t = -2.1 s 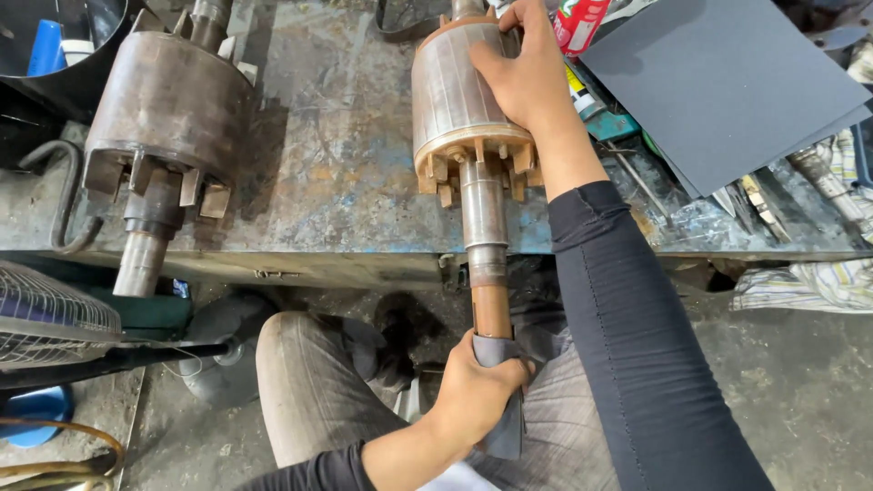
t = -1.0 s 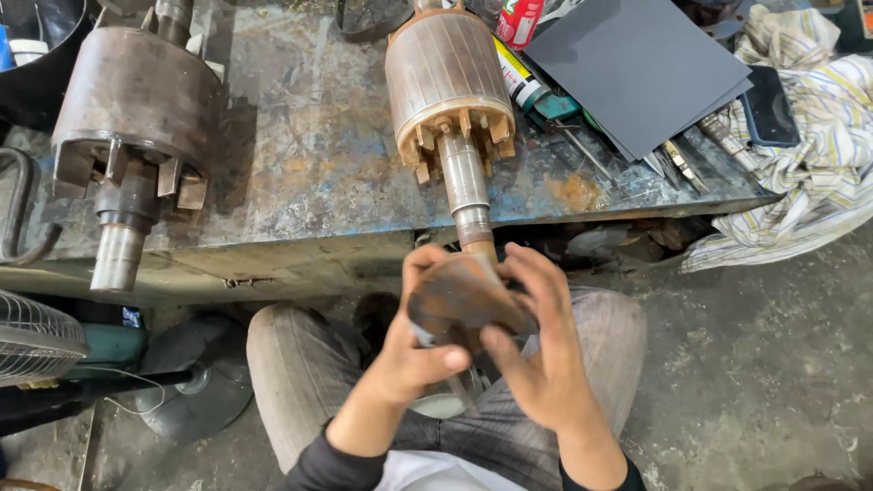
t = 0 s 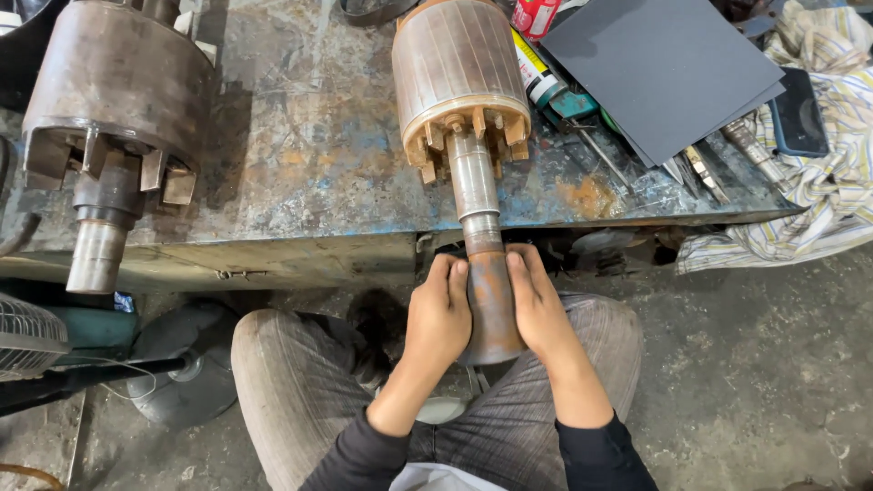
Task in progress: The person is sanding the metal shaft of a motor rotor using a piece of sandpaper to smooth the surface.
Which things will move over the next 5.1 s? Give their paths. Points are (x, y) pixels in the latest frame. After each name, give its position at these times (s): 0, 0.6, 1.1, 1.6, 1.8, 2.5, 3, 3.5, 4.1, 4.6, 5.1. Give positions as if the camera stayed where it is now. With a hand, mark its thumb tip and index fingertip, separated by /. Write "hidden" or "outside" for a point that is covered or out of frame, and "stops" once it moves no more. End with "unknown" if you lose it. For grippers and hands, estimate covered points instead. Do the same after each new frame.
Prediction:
rust-stained gray sandpaper piece: (491, 308) (491, 323) (493, 352) (492, 339) (486, 310) (492, 347) (492, 347) (493, 350) (492, 317) (492, 316) (495, 307)
left hand: (458, 266)/(469, 282) (463, 277)/(467, 300) (465, 289)/(469, 317) (464, 285)/(469, 310) (462, 259)/(468, 287) (463, 287)/(471, 316) (465, 286)/(471, 319) (471, 288)/(471, 319) (464, 266)/(468, 296) (469, 266)/(467, 298) (474, 258)/(470, 288)
right hand: (510, 254)/(494, 252) (506, 261)/(505, 260) (489, 267)/(478, 282) (506, 265)/(496, 292) (500, 235)/(496, 267) (513, 271)/(496, 293) (513, 273)/(496, 296) (517, 278)/(499, 291) (504, 253)/(499, 256) (511, 249)/(504, 276) (513, 246)/(506, 254)

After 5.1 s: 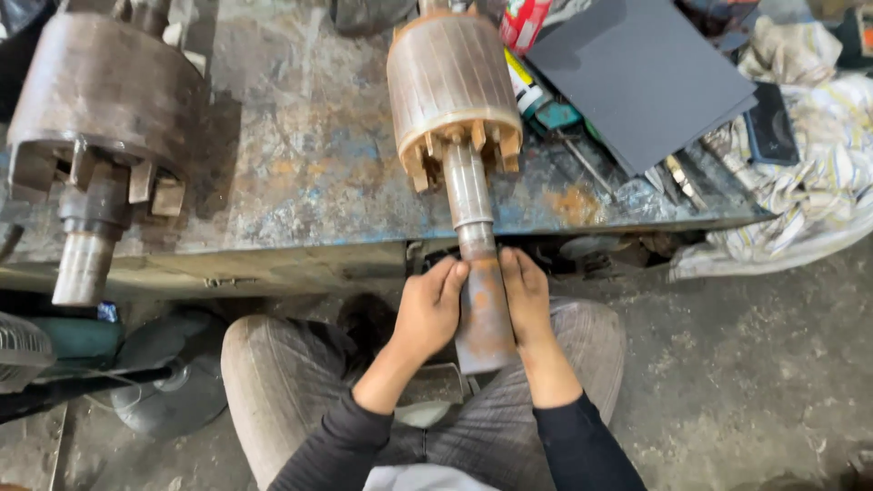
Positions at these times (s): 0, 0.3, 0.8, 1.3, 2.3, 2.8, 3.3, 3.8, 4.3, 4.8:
rust-stained gray sandpaper piece: (484, 316) (489, 350) (487, 354) (486, 346) (466, 325) (449, 316) (433, 323) (434, 323) (438, 326) (443, 339)
motor rotor with copper-colored fins: (457, 127) (457, 120) (456, 127) (454, 123) (443, 136) (427, 125) (409, 132) (410, 130) stops
left hand: (463, 269)/(460, 298) (467, 291)/(464, 324) (466, 297)/(462, 325) (465, 289)/(460, 317) (446, 275)/(441, 305) (427, 269)/(420, 300) (408, 275)/(406, 307) (410, 276)/(406, 304) (414, 279)/(412, 308) (416, 286)/(418, 315)
right hand: (502, 257)/(495, 263) (502, 281)/(502, 283) (509, 290)/(497, 308) (501, 278)/(502, 282) (481, 267)/(476, 266) (468, 259)/(460, 259) (452, 262)/(445, 265) (456, 264)/(445, 275) (463, 267)/(456, 294) (469, 273)/(469, 308)

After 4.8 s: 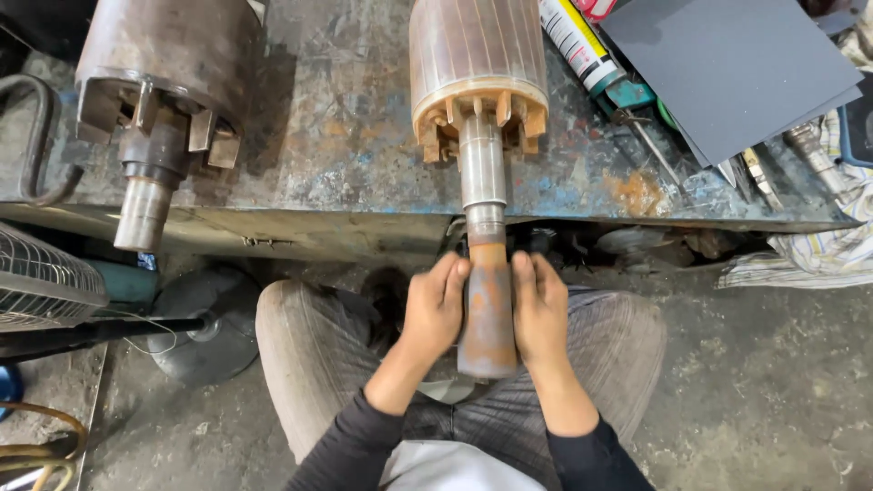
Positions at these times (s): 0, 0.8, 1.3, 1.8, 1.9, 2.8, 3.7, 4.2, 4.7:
rust-stained gray sandpaper piece: (487, 321) (487, 297) (486, 303) (504, 294) (505, 297) (490, 300) (497, 346) (491, 298) (489, 295)
motor rotor with copper-colored fins: (479, 95) (480, 98) (477, 105) (499, 97) (498, 98) (485, 104) (489, 93) (485, 99) (485, 101)
left hand: (464, 264)/(463, 294) (459, 238)/(467, 269) (457, 243)/(470, 282) (469, 228)/(475, 272) (472, 229)/(480, 273) (457, 233)/(465, 275) (462, 273)/(472, 320) (455, 241)/(465, 285) (454, 229)/(464, 274)
right hand: (521, 256)/(515, 291) (517, 233)/(509, 271) (505, 229)/(499, 266) (531, 239)/(510, 264) (532, 239)/(516, 259) (517, 241)/(495, 262) (525, 277)/(502, 309) (522, 242)/(498, 270) (517, 232)/(494, 266)

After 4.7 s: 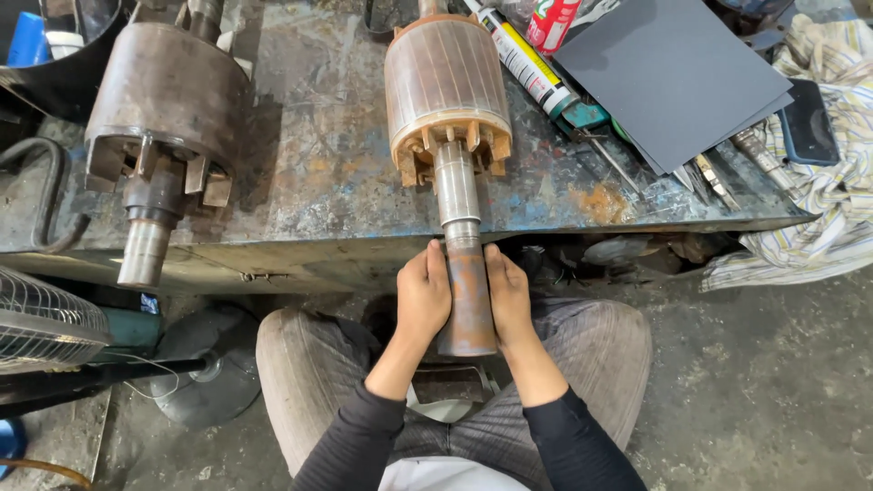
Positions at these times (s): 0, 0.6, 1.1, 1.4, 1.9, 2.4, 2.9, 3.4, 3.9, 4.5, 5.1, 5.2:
rust-stained gray sandpaper piece: (468, 303) (462, 309) (440, 310) (435, 349) (394, 340) (368, 316) (374, 306) (379, 307) (383, 323) stops
motor rotor with copper-colored fins: (449, 125) (445, 127) (425, 129) (414, 122) (374, 131) (343, 129) (354, 127) (357, 121) (359, 135) (362, 129) (357, 130) (354, 130)
left hand: (431, 244)/(445, 285) (427, 249)/(435, 292) (399, 249)/(407, 291) (392, 277)/(402, 319) (349, 272)/(358, 317) (329, 259)/(336, 301) (337, 251)/(343, 293) (345, 249)/(347, 289) (348, 262)/(352, 306) (352, 258)/(357, 301) (345, 254)/(347, 292) (337, 254)/(341, 279)
right hand: (488, 241)/(470, 275) (480, 251)/(464, 285) (459, 248)/(438, 277) (456, 280)/(435, 310) (416, 275)/(398, 301) (385, 258)/(375, 294) (397, 254)/(386, 291) (404, 252)/(394, 289) (406, 261)/(396, 303) (413, 258)/(403, 298) (407, 255)/(398, 288) (402, 266)/(404, 272)

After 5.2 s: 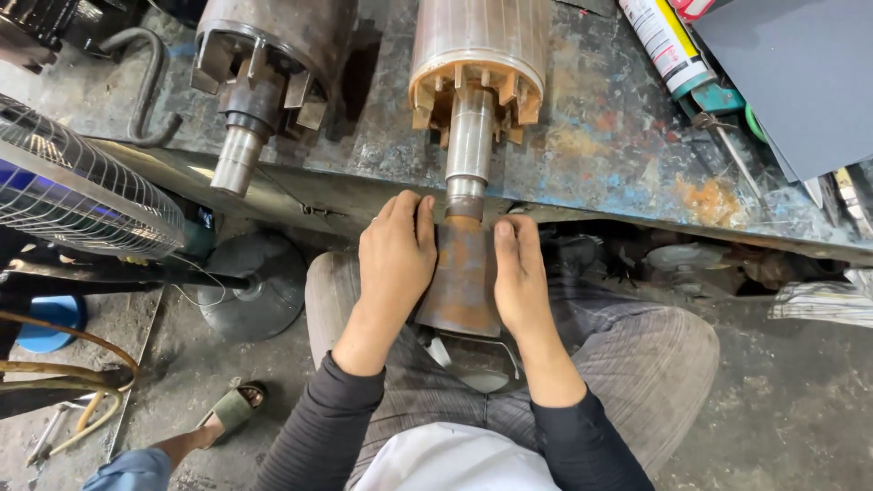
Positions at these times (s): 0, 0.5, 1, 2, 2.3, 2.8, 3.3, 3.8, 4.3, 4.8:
rust-stained gray sandpaper piece: (462, 277) (461, 279) (460, 277) (457, 277) (451, 333) (454, 330) (451, 334) (447, 338) (441, 347) (435, 332)
motor rotor with copper-colored fins: (476, 68) (480, 70) (478, 65) (476, 74) (474, 77) (475, 77) (475, 74) (469, 73) (460, 75) (454, 70)
left hand: (427, 201)/(424, 228) (464, 208)/(443, 201) (464, 212)/(440, 197) (461, 229)/(431, 243) (464, 275)/(432, 285) (462, 271)/(431, 283) (462, 278)/(419, 291) (461, 280)/(420, 291) (453, 291)/(418, 301) (445, 275)/(409, 291)
right hand: (496, 227)/(490, 233) (458, 223)/(474, 215) (458, 213)/(477, 216) (472, 231)/(464, 248) (468, 280)/(467, 287) (471, 275)/(473, 288) (471, 280)/(481, 304) (467, 281)/(475, 300) (459, 293)/(463, 302) (451, 281)/(453, 297)

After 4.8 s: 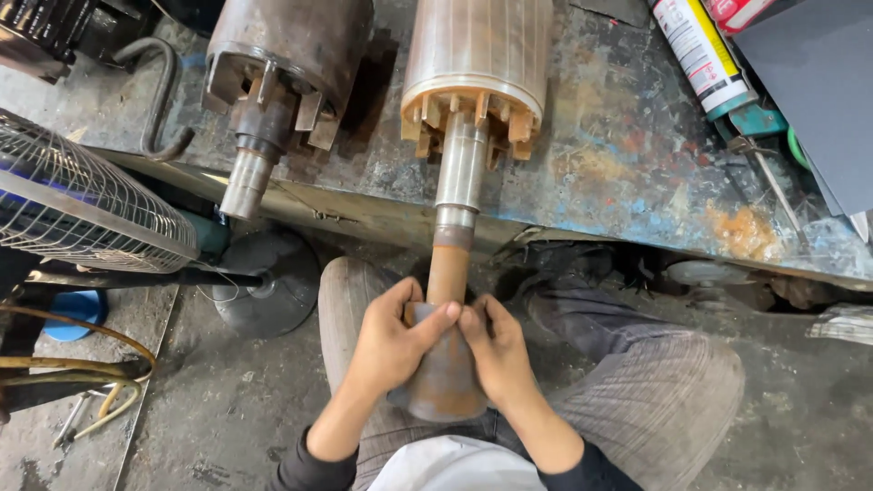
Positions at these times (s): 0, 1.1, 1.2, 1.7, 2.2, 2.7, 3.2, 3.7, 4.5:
rust-stained gray sandpaper piece: (445, 364) (422, 329) (420, 296) (397, 314) (414, 297) (424, 324) (461, 326) (486, 349) (526, 331)
motor rotor with copper-colored fins: (471, 94) (443, 94) (438, 86) (416, 88) (424, 91) (429, 94) (461, 95) (489, 97) (530, 96)
left hand: (456, 307)/(418, 322) (435, 271)/(389, 287) (432, 250)/(386, 267) (410, 259)/(373, 278) (422, 246)/(386, 262) (427, 262)/(396, 287) (463, 258)/(436, 284) (486, 281)/(459, 306) (519, 262)/(501, 286)
right hand: (462, 312)/(464, 324) (439, 269)/(437, 265) (438, 249)/(436, 246) (421, 261)/(414, 263) (439, 247)/(434, 267) (444, 268)/(454, 292) (486, 266)/(493, 291) (503, 290)/(512, 313) (542, 271)/(546, 297)

